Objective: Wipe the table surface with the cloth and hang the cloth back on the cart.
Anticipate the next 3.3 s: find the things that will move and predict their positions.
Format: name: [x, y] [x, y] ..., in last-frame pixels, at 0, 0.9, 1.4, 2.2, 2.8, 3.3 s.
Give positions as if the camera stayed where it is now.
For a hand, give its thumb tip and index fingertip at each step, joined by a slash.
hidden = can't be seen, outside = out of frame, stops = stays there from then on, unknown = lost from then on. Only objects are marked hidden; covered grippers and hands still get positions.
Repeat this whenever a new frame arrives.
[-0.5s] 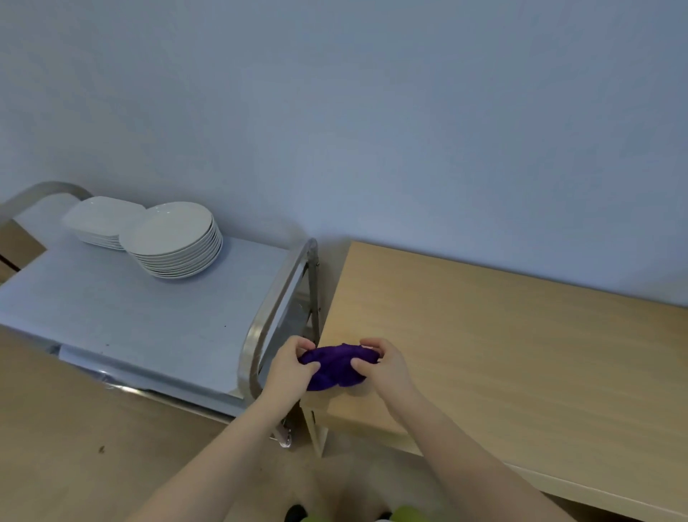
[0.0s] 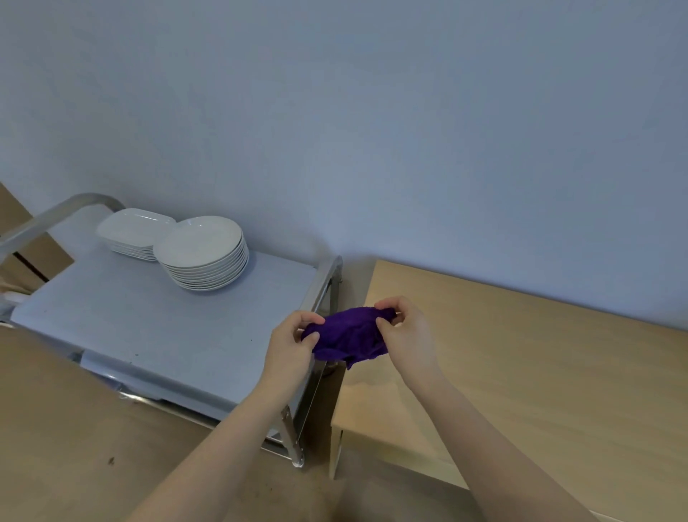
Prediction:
purple cloth: [349, 335] [324, 295] [317, 317] [305, 346] [318, 340] [293, 323]
left hand: [315, 333]/[324, 319] [327, 338]/[324, 314] [306, 297]/[322, 294] [299, 323]/[300, 305] [274, 335]/[281, 323] [254, 337]/[255, 338]
right hand: [383, 320]/[374, 305] [326, 228]/[322, 216] [331, 265]/[335, 242] [312, 337]/[311, 324] [343, 299]/[339, 302] [298, 272]/[291, 273]

